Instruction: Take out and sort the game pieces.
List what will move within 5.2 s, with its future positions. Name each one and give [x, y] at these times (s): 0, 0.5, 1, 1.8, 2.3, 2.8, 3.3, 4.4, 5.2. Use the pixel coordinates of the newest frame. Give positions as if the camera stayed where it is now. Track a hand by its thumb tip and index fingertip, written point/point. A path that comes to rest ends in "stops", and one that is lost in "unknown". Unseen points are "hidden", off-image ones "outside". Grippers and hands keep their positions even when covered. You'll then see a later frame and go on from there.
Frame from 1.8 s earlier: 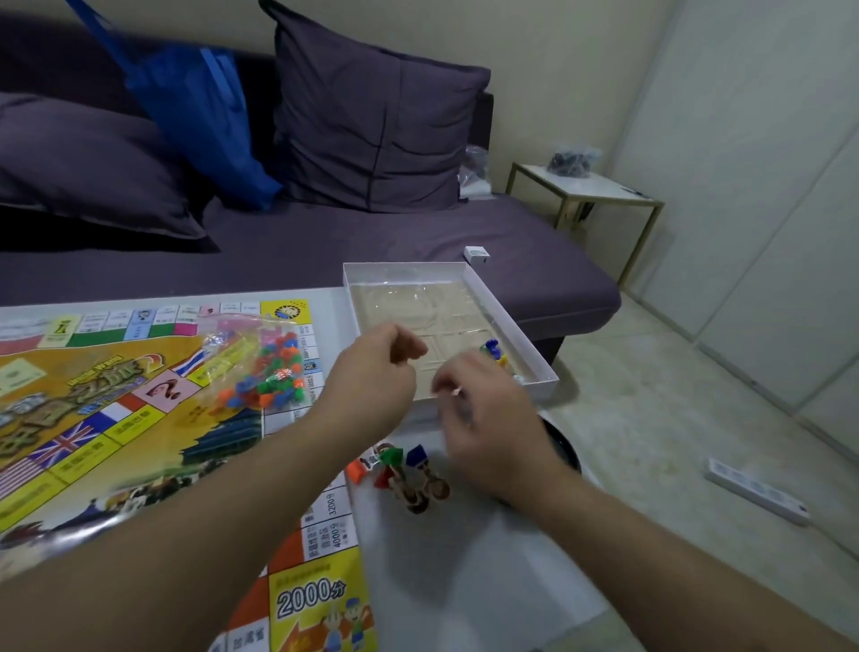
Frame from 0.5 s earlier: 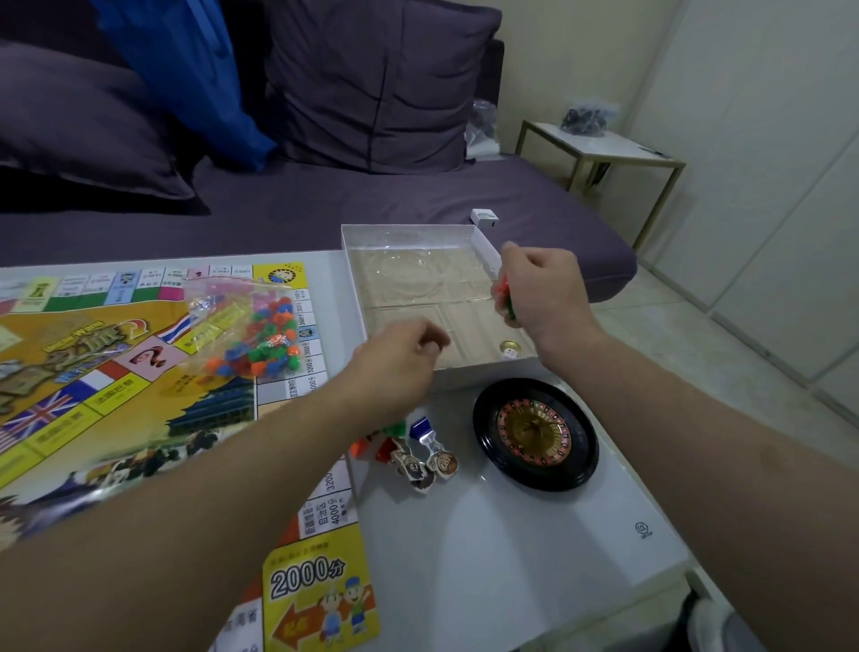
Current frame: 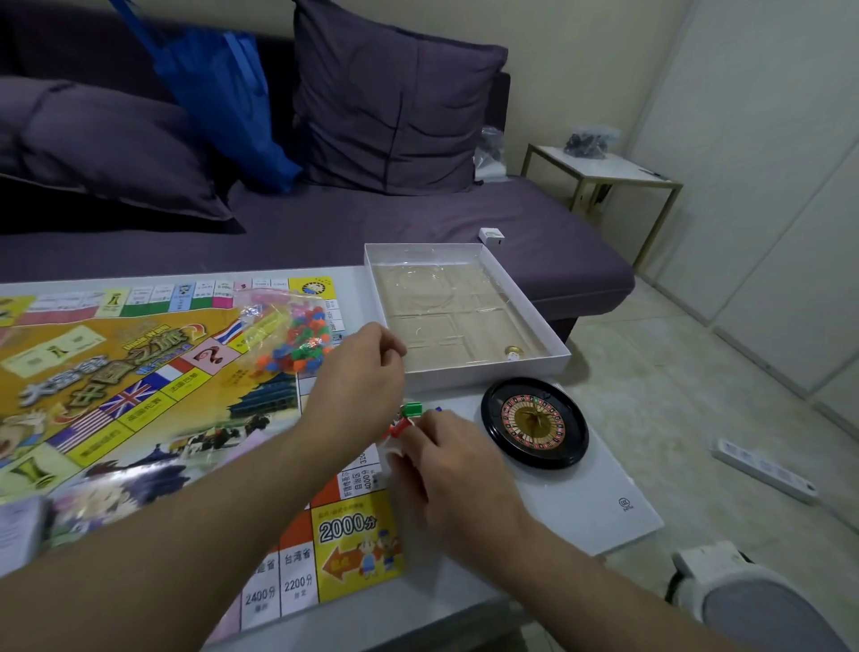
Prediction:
colorful plastic pawns: [482, 380] [451, 470] stops
small round gold piece: [513, 352] [513, 352] hidden hidden [529, 335] [452, 422] [470, 431] stops
white die: hidden hidden hidden [506, 348] [454, 403] stops
left hand: [387, 345]/[403, 347] [415, 331]/[434, 331] [452, 363]/[453, 364] [449, 364]/[453, 365] [438, 368]/[452, 362] [420, 377]/[450, 363] [414, 377]/[452, 365] [351, 370]/[392, 364] outside/[4, 574]
right hand: [393, 454]/[405, 452] [425, 426]/[427, 420] [494, 333]/[503, 358] [509, 354]/[500, 348] [530, 322]/[525, 326] [452, 409]/[440, 405] [521, 342]/[510, 343] [484, 387]/[452, 375] [10, 601]/outside

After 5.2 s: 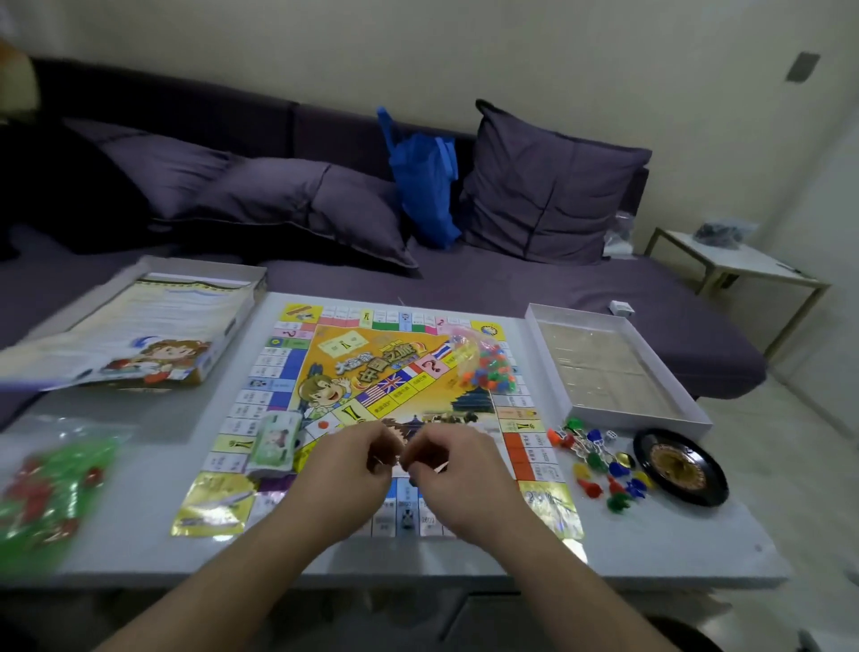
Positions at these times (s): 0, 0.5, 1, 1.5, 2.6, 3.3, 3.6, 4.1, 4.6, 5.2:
stack of white property cards: [363, 454] [360, 459] [362, 458] [348, 456] [346, 457] [347, 449] [356, 441] [382, 409] [392, 454] [408, 413]
left hand: [386, 462]/[409, 453] [364, 471]/[372, 427] [359, 487]/[366, 411] [305, 423]/[298, 390] [307, 410]/[308, 382] [335, 456]/[328, 442] [349, 456]/[355, 452] [375, 413]/[376, 400] [393, 410]/[411, 459] [404, 409]/[424, 429]
right hand: [418, 465]/[400, 466] [411, 478]/[393, 481] [421, 478]/[405, 481] [391, 472]/[376, 440] [345, 494]/[336, 422] [347, 492]/[333, 418] [348, 489]/[337, 403] [399, 417]/[388, 404] [406, 430]/[378, 394] [390, 464]/[391, 366]

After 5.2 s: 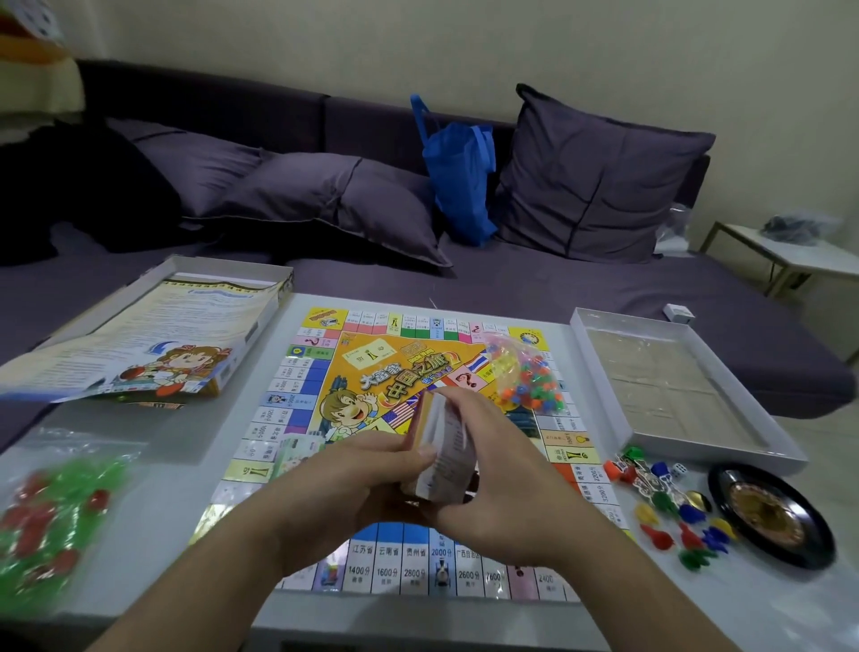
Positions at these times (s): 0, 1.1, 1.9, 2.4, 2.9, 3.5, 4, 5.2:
stack of white property cards: [444, 450] [450, 427] [485, 412] [485, 415] [456, 440] [467, 431] [453, 437] [466, 427]
stack of red chance cards: [415, 423] [378, 406] [393, 415] [391, 418] [392, 424] [392, 437] [394, 431] hidden
stack of yellow cards: hidden [404, 415] [447, 401] [441, 410] [416, 439] [429, 430] [415, 444] [428, 434]
left hand: [440, 447]/[463, 469] [409, 427]/[430, 417] [398, 416]/[412, 403] [399, 418]/[408, 407] [404, 425]/[429, 436] [397, 445]/[422, 432] [411, 445]/[435, 438] [350, 381]/[333, 384]
right hand: [421, 512]/[425, 390] [442, 429]/[437, 413] [474, 415]/[468, 405] [474, 422]/[472, 398] [448, 442]/[437, 421] [458, 433]/[447, 409] [452, 449]/[435, 425] [457, 429]/[448, 408]

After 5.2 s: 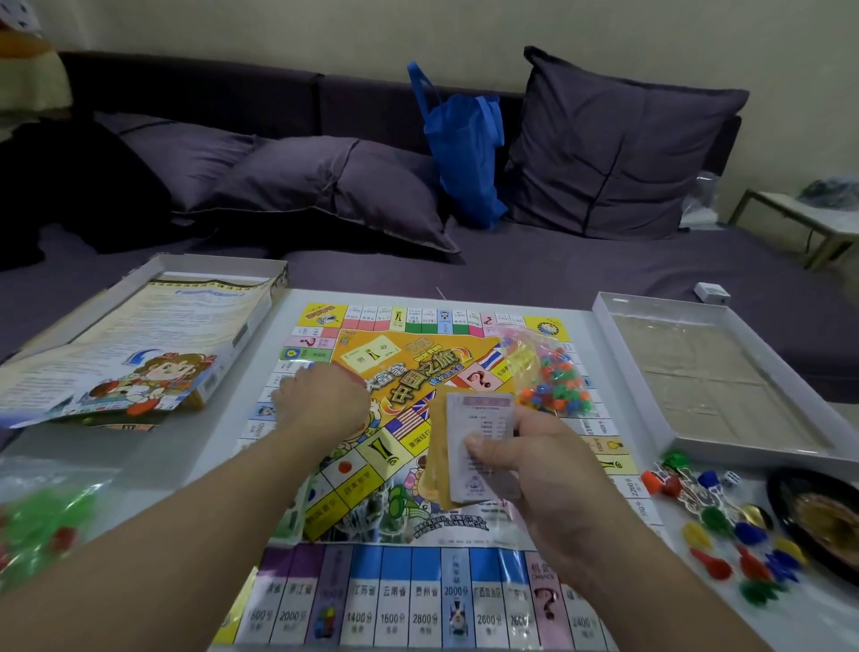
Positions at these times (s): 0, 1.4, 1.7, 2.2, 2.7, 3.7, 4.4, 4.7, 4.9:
stack of white property cards: [481, 446] [492, 445] [495, 447] [502, 443] [496, 441] [521, 436] [499, 447] [492, 455] [493, 448]
stack of yellow cards: [436, 454] [430, 431] [440, 438] [451, 443] [447, 442] [452, 433] [441, 423] stops
left hand: [349, 387]/[330, 392] [434, 442]/[463, 438] [451, 461]/[480, 444] [452, 467]/[465, 477] [454, 434]/[478, 438] [449, 429]/[468, 429] [451, 424]/[469, 437] [453, 426]/[474, 432] [444, 433]/[454, 446]
right hand: [471, 448]/[458, 423] [484, 430]/[480, 410] [484, 439]/[477, 416] [491, 436]/[483, 415] [486, 437]/[481, 413] [511, 427]/[511, 406] [489, 440]/[481, 420] [481, 451]/[472, 429] [486, 441]/[478, 421]

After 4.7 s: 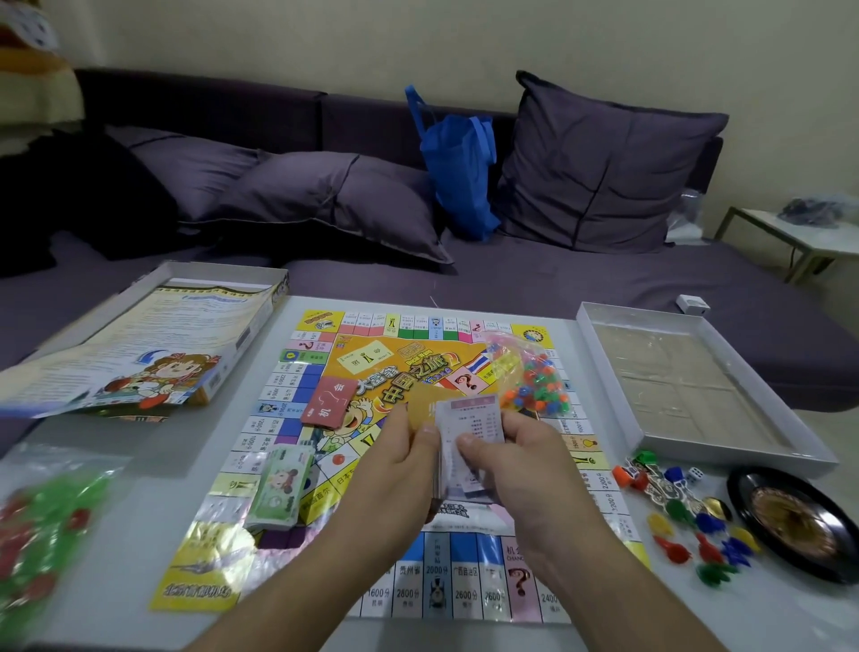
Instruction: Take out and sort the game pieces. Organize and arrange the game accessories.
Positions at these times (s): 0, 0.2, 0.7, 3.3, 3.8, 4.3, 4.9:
stack of white property cards: [470, 445] [471, 439] [487, 423] [441, 409] stops
stack of yellow cards: [423, 413] [426, 414] [383, 393] [380, 405] stops
left hand: [433, 417]/[452, 423] [426, 425]/[435, 437] [364, 395]/[362, 408] [404, 425]/[402, 424] [351, 422]/[361, 420] [248, 483]/[248, 483] [255, 481]/[264, 480]
right hand: [460, 441]/[452, 421] [465, 433]/[458, 415] [481, 413]/[478, 400] [429, 440]/[437, 406] [416, 447]/[398, 410] [259, 543]/[278, 463] [250, 536]/[283, 448]

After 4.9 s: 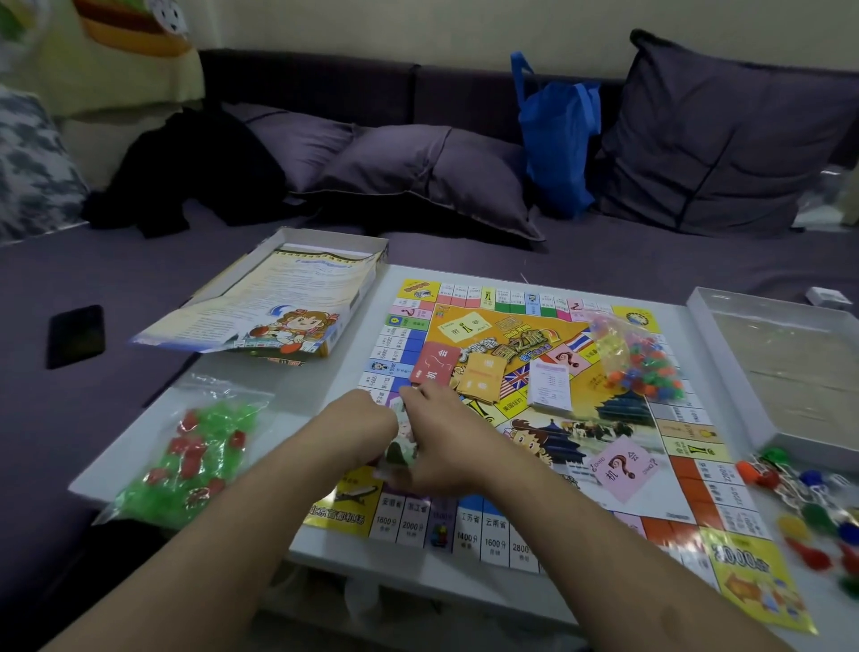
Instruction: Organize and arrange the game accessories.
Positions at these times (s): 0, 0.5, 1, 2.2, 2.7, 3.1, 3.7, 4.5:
stack of play money: [399, 437] [427, 466] [410, 500] [516, 441] [537, 461] [500, 437] [463, 420] [358, 391]
green play banknote: hidden hidden hidden hidden hidden hidden [531, 410] [380, 476]
left hand: [378, 427]/[383, 427] [374, 436]/[389, 421] [394, 471]/[400, 422] [513, 391]/[554, 452] [553, 457]/[566, 453] [522, 433]/[532, 425] [497, 423]/[487, 409] [380, 391]/[378, 375]
right hand: [377, 474]/[400, 401] [412, 510]/[414, 412] [379, 572]/[400, 431] [492, 469]/[521, 357] [495, 522]/[523, 364] [494, 456]/[511, 367] [528, 409]/[528, 424] [401, 459]/[419, 479]

